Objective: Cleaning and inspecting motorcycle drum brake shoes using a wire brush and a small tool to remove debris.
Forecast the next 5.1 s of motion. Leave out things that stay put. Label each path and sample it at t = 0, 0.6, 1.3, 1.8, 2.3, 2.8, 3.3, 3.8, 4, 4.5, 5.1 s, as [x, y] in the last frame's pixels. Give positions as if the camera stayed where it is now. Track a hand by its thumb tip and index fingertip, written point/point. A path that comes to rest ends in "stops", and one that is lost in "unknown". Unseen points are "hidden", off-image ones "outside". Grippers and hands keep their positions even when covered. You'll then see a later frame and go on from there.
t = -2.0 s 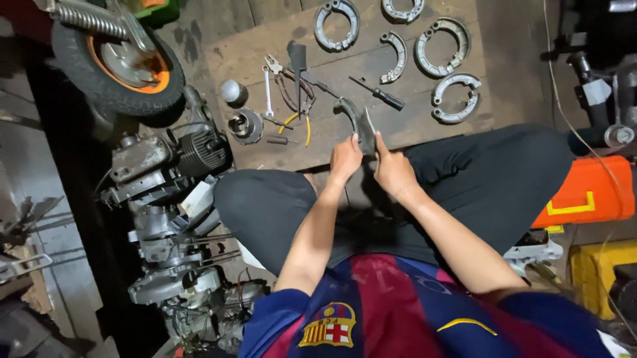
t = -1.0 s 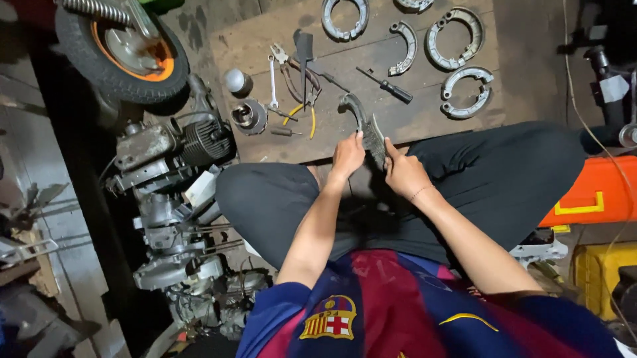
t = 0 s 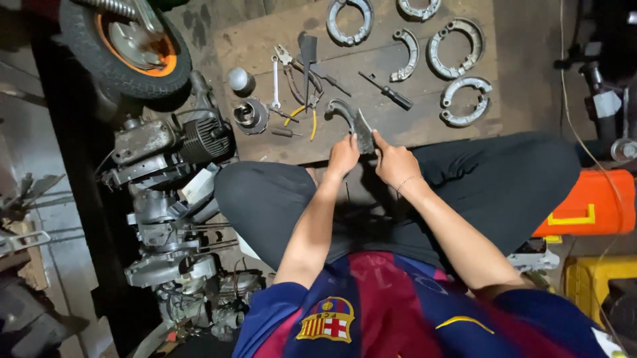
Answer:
curved metal brake shoe: [346, 112] [343, 120] [347, 117] [333, 99] [324, 97] [338, 112] [341, 118] [351, 121] [350, 118] [351, 123] [353, 124]
wire brush with red handle: [365, 130] [364, 132] [370, 130] [401, 120] [400, 118] [403, 119] [393, 125] [362, 125] [368, 133] [366, 131] [367, 127]
left hand: [356, 136]/[351, 139] [329, 108]/[316, 109] [335, 106]/[324, 110] [333, 107]/[326, 100] [323, 109]/[311, 106] [323, 114]/[327, 124] [330, 115]/[317, 115] [340, 103]/[333, 115] [337, 99]/[337, 116] [341, 101]/[341, 118] [347, 97]/[344, 113]
right hand: [381, 152]/[378, 135] [379, 155]/[376, 137] [382, 153]/[379, 136] [408, 146]/[410, 125] [409, 144]/[410, 125] [411, 143]/[413, 126] [403, 148]/[403, 130] [386, 151]/[370, 127] [395, 163]/[378, 141] [388, 159]/[373, 133] [382, 169]/[377, 137]

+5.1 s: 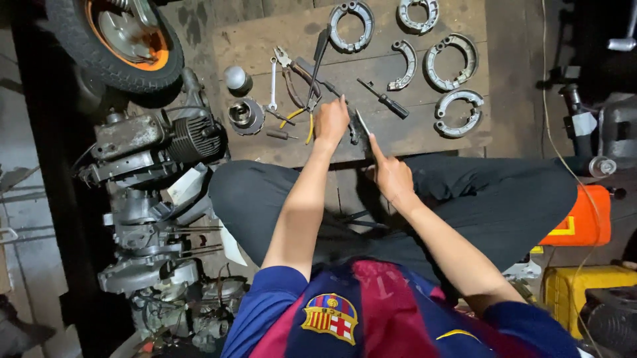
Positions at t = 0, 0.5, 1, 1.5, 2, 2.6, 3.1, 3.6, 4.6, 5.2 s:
wire brush with red handle: [364, 128] [365, 142] [362, 126] [362, 126] [366, 138] [361, 133] [358, 122] [368, 127] stops
right hand: [378, 172]/[374, 139] [386, 174]/[373, 146] [381, 157]/[369, 130] [375, 168]/[370, 139] [387, 179]/[375, 150] [373, 163]/[367, 131] [377, 158]/[368, 130] [385, 169]/[377, 142] [379, 166]/[371, 137] [387, 170]/[378, 143]

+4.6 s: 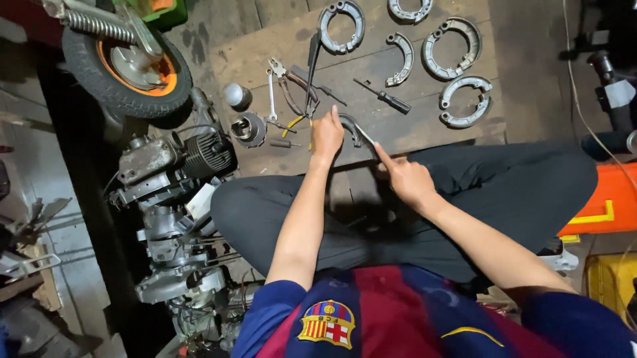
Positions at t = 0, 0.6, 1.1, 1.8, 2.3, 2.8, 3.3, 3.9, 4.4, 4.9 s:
left hand: [335, 107]/[334, 125] [340, 101]/[336, 120] [342, 103]/[339, 121] [354, 110]/[340, 120] [345, 115]/[336, 115] [343, 114]/[332, 113] [342, 117]/[333, 117] [344, 116]/[333, 116] [349, 116]/[339, 115] [342, 111]/[332, 111]
right hand: [383, 170]/[372, 142] [392, 173]/[381, 147] [396, 176]/[380, 153] [387, 171]/[376, 141] [388, 166]/[376, 139] [400, 174]/[384, 149] [388, 158]/[370, 136] [404, 169]/[384, 149] [388, 160]/[373, 138] [390, 166]/[377, 141]

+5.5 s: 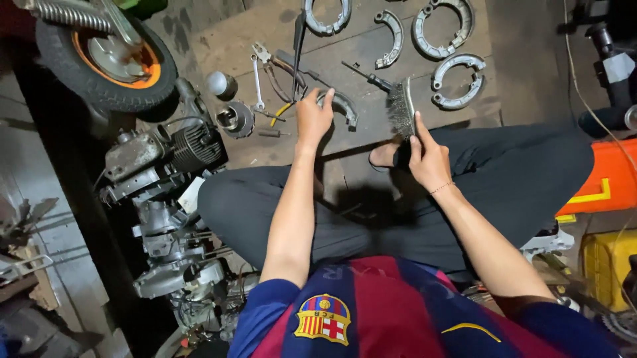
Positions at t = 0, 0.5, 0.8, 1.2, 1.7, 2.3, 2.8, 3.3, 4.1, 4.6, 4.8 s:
curved metal brake shoe: [340, 101] [318, 47] [309, 54] [294, 42] [226, 16] [136, 59] [133, 49] [143, 34] [295, 13] [321, 17] [329, 13]
wire brush with red handle: [403, 108] [420, 90] [411, 95] [360, 126] [346, 111] [337, 110] [354, 123] stops
small dark cleaning tool: [270, 114] [270, 114] [270, 114] [270, 114] [270, 114] [270, 114] [270, 114] [271, 114] outside outside [376, 4]
left hand: [330, 87]/[325, 90] [292, 42]/[293, 61] [283, 45]/[292, 65] [252, 35]/[267, 49] [179, 39]/[209, 47] [115, 71]/[153, 88] [112, 72]/[148, 84] [115, 63]/[151, 58] [263, 28]/[286, 51] [294, 23]/[320, 54] [304, 17]/[321, 42]
right hand: [416, 140]/[418, 115] [428, 127]/[433, 99] [421, 130]/[424, 102] [375, 145]/[382, 111] [376, 124]/[377, 97] [352, 115]/[351, 97] [281, 129]/[282, 121] [295, 117]/[288, 103] outside/[365, 25] outside [385, 31]/[386, 31]

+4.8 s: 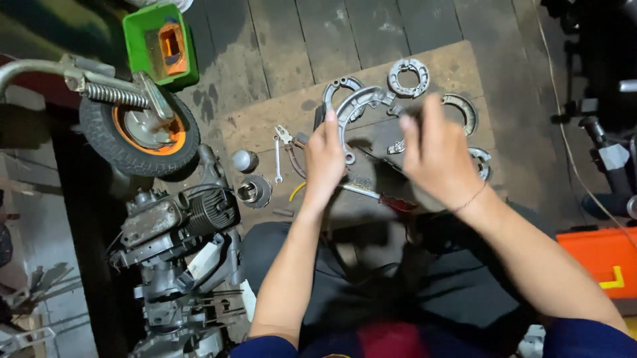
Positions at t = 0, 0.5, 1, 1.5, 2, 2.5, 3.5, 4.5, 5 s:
curved metal brake shoe: [351, 105] [362, 105] [367, 113] [360, 112] [355, 116] [348, 120] [346, 105] [340, 112] [341, 103]
small dark cleaning tool: [398, 110] [392, 121] [403, 112] [403, 109] [398, 110] [378, 128] [387, 98] [355, 150] [375, 111]
left hand: [331, 111]/[342, 125] [341, 114]/[352, 134] [345, 118]/[360, 131] [341, 122]/[355, 136] [338, 126]/[349, 143] [333, 121]/[347, 132] [329, 119]/[342, 132] [326, 116]/[324, 121] [332, 118]/[335, 125]
right hand: [403, 125]/[403, 124] [409, 137]/[398, 142] [403, 140]/[398, 132] [411, 128]/[404, 127] [411, 112]/[409, 105] [393, 120]/[390, 125] [385, 122]/[384, 125] [380, 138]/[376, 140] [367, 133]/[372, 135]

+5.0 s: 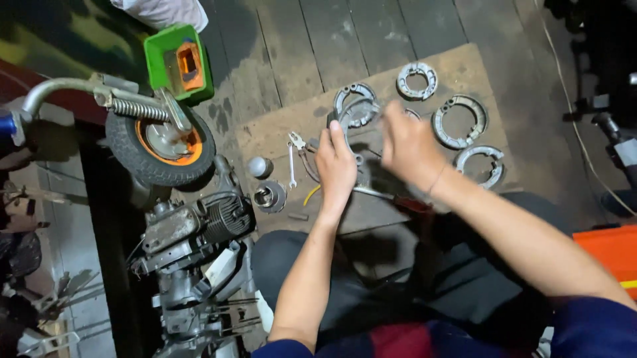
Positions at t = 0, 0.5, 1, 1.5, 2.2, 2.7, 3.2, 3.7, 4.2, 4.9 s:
curved metal brake shoe: [347, 110] [352, 114] [350, 115] [346, 113] [346, 111] [356, 118] stops
small dark cleaning tool: [378, 114] [386, 100] [388, 106] [383, 122] [405, 81] [394, 91] [382, 135] [398, 124] [397, 111] [390, 120]
left hand: [338, 124]/[343, 132] [332, 123]/[355, 140] [338, 122]/[349, 136] [348, 122]/[349, 140] [324, 123]/[346, 144] [342, 123]/[357, 148] [349, 126]/[352, 139] [355, 124]/[351, 134] [353, 122]/[345, 134] [351, 127]/[348, 130]
right hand: [373, 138]/[378, 140] [395, 116]/[393, 119] [398, 104]/[403, 107] [383, 123]/[387, 126] [427, 85]/[414, 91] [415, 93]/[413, 93] [371, 140]/[376, 140] [388, 116]/[401, 128] [388, 108]/[398, 107] [375, 123]/[382, 124]

